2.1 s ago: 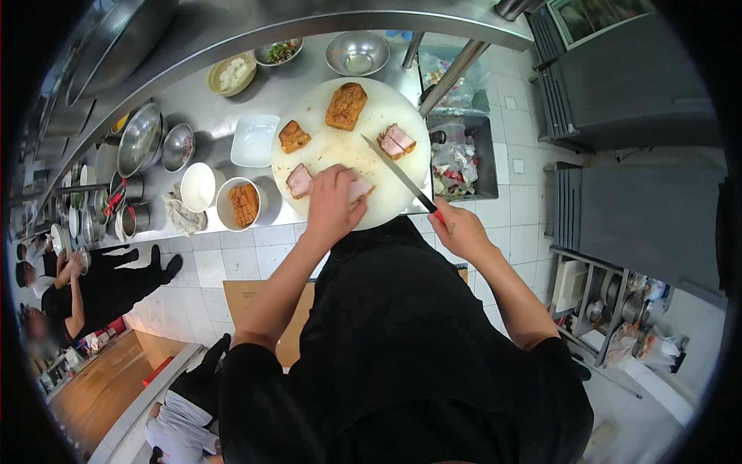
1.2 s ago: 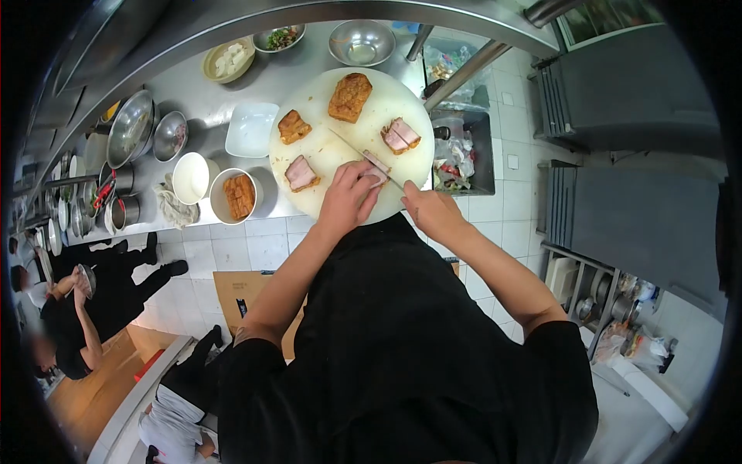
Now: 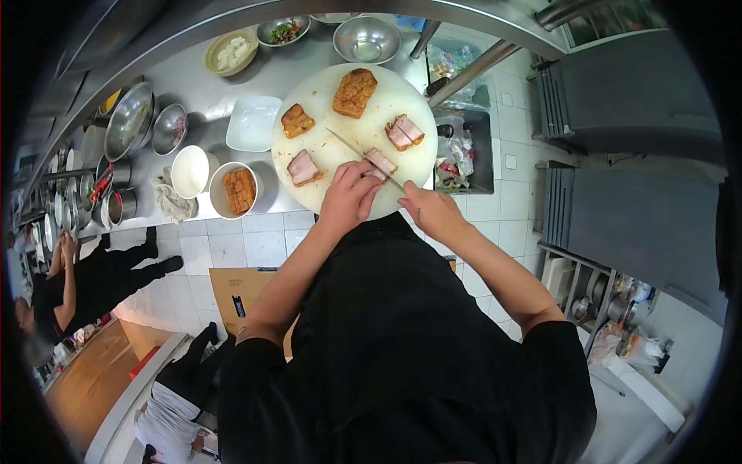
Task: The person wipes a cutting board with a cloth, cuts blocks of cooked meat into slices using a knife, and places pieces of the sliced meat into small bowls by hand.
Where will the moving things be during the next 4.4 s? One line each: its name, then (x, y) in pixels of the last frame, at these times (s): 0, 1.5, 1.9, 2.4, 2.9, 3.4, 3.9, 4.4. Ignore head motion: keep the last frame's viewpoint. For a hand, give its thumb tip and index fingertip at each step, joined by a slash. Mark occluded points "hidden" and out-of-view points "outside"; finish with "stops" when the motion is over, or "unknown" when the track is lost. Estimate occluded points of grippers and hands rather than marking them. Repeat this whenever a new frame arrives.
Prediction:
red-handled kitchen knife: (380, 172) (401, 163) (378, 185) (376, 186) (384, 208) (364, 186) (365, 197) (359, 186)
pink pork belly slice: (304, 168) (304, 168) (312, 170) (351, 186) stops
left hand: (375, 190)/(377, 183) (372, 189)/(370, 181) (318, 182)/(307, 157) (355, 205)/(348, 184) (352, 204)/(355, 195) (348, 209)/(347, 200) stops
right hand: (402, 200)/(412, 195) (411, 205)/(422, 198) (401, 216)/(412, 212) (399, 220)/(408, 214) (411, 241)/(422, 238) (391, 222)/(402, 216) (376, 217)/(385, 211) (383, 224)/(396, 220)

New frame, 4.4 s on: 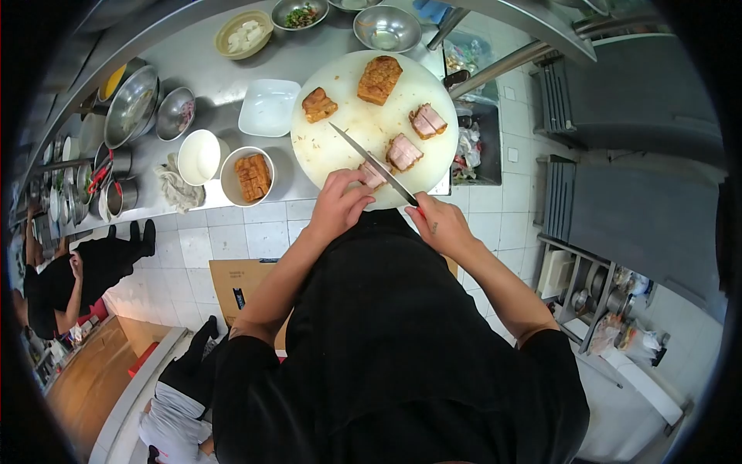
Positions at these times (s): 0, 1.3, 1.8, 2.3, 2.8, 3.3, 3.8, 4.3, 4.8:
red-handled kitchen knife: (384, 173) (421, 157) (415, 152) (348, 185) (358, 182) (343, 179) (335, 162) (344, 197) (335, 179)
small browned pork end piece: (319, 104) (319, 104) (319, 104) (281, 103) (324, 161) (328, 157) stops
left hand: (369, 199)/(369, 191) (392, 182)/(376, 145) (347, 142)/(327, 104) (291, 113)/(277, 86) (329, 173)/(328, 146) (318, 173)/(324, 163) (320, 172)/(324, 162) (315, 173)/(319, 165) (315, 173)/(318, 166)
right hand: (408, 212)/(421, 208) (432, 200)/(441, 196) (426, 197)/(435, 191) (363, 235)/(367, 211) (361, 231)/(372, 223) (356, 223)/(366, 223) (345, 198)/(357, 197) (359, 248)/(369, 246) (349, 222)/(358, 220)

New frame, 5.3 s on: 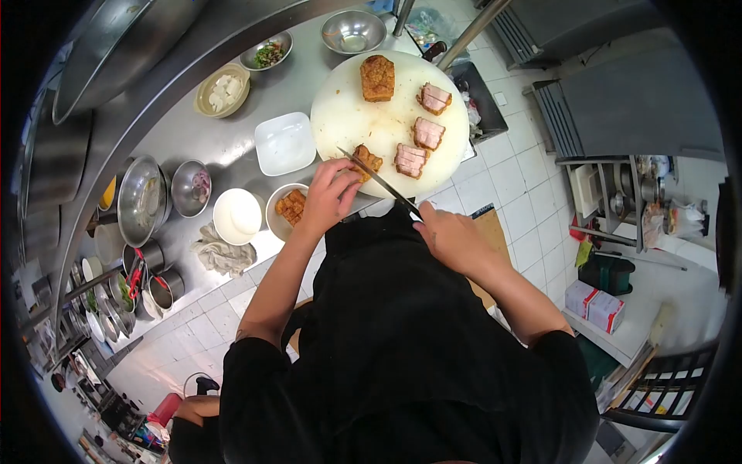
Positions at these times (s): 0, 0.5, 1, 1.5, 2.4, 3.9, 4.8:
red-handled kitchen knife: (390, 189) (369, 175) (396, 161) (489, 163) (475, 127) stops
small browned pork end piece: (364, 164) (364, 163) (365, 163) (367, 163) (364, 164) (409, 164) (409, 130)
left hand: (358, 185)/(358, 176) (357, 183)/(358, 175) (357, 183)/(357, 176) (345, 182)/(336, 168) (372, 179)/(344, 153) (420, 178)/(383, 155) (420, 145)/(385, 123)
right hand: (418, 224)/(430, 218) (394, 204)/(400, 200) (421, 203)/(433, 195) (509, 190)/(514, 193) (388, 154)/(371, 142) (427, 151)/(379, 143) (423, 129)/(375, 102)

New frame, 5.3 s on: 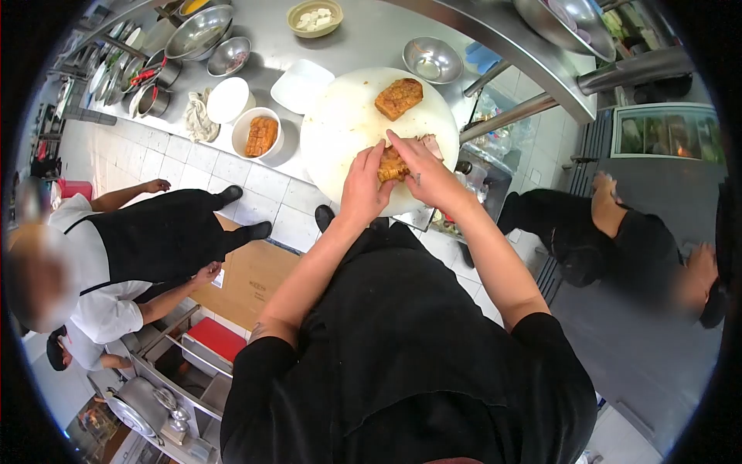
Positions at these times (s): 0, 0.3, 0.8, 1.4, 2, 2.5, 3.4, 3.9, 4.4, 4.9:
red-handled kitchen knife: (445, 209) (445, 209) (445, 209) (445, 209) (445, 209) (446, 208) (447, 206) (494, 244) (429, 193) (423, 182)
small browned pork end piece: (393, 165) (391, 166) (388, 165) (435, 143) (430, 144) (239, 92) (230, 96) (230, 96) (230, 96) hidden
large browned pork block: (399, 99) (399, 99) (399, 99) (399, 99) (399, 99) (399, 99) (399, 99) (394, 100) (368, 116) (375, 161)
left hand: (391, 181)/(382, 142) (383, 194)/(373, 157) (383, 188)/(375, 163) (422, 164)/(425, 135) (415, 168)/(422, 138) (231, 122)/(224, 74) (296, 102)/(311, 83) (411, 93)/(416, 95) (356, 134)/(374, 101) (373, 174)/(376, 140)
right hand: (408, 178)/(389, 132) (420, 197)/(409, 153) (409, 192)/(401, 155) (454, 169)/(450, 131) (442, 175)/(444, 135) (254, 107)/(253, 74) (471, 196)/(477, 188) (539, 261)/(533, 255) (448, 236)/(449, 228) (426, 228)/(436, 227)

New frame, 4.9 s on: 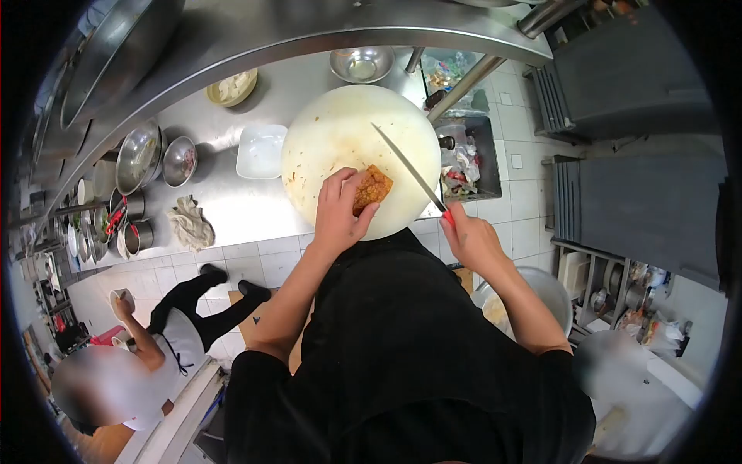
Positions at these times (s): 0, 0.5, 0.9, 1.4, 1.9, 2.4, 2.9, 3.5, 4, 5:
red-handled kitchen knife: (417, 177) (413, 212) (400, 200) (403, 204) (400, 214) (395, 211) (397, 194) (398, 231) (389, 222) (430, 176)
left hand: (373, 201)/(359, 171) (368, 209)/(374, 192) (366, 208)/(372, 192) (366, 207)/(371, 191) (359, 215)/(364, 202) (360, 215)/(365, 203) (347, 218)/(347, 204) (351, 219)/(357, 209) (354, 219)/(357, 211) (307, 143)/(330, 129)
right hand: (444, 222)/(452, 215) (448, 253)/(462, 250) (428, 233)/(444, 231) (426, 236)/(438, 230) (432, 255)/(444, 249) (419, 245)/(430, 241) (414, 227)/(423, 223) (423, 268)/(433, 264) (408, 254)/(419, 249) (441, 220)/(448, 215)

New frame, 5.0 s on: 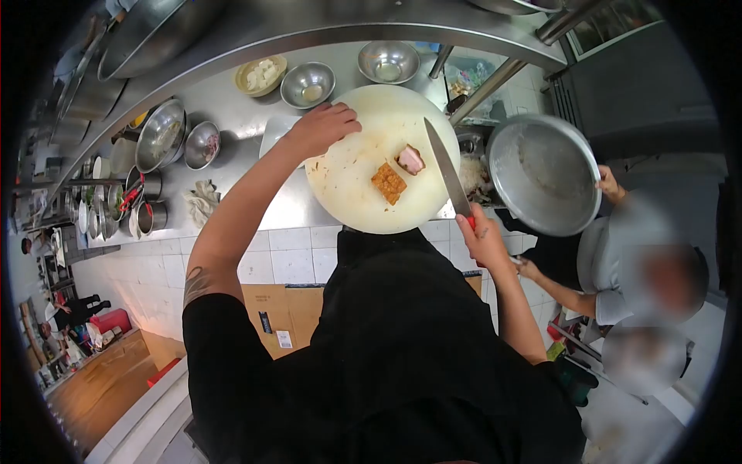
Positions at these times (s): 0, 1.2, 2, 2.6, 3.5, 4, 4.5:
red-handled kitchen knife: (449, 176) (457, 168) (461, 161) (467, 183) (438, 156) (473, 192) (422, 154)
large browned pork block: (388, 183) (392, 181) (366, 192) stops
thick brown-edged pork slice: (409, 160) (409, 160) (409, 160) (425, 169) stops
left hand: (333, 135)/(357, 123) (401, 201)/(392, 163) (428, 176)/(419, 143) (432, 180)/(436, 170) (431, 185)/(432, 176) stops
right hand: (458, 218)/(465, 215) (458, 203)/(463, 199) (481, 195)/(481, 185) (498, 211)/(504, 205) (470, 186)/(476, 179) (505, 221)/(512, 216) (450, 182)/(457, 174)

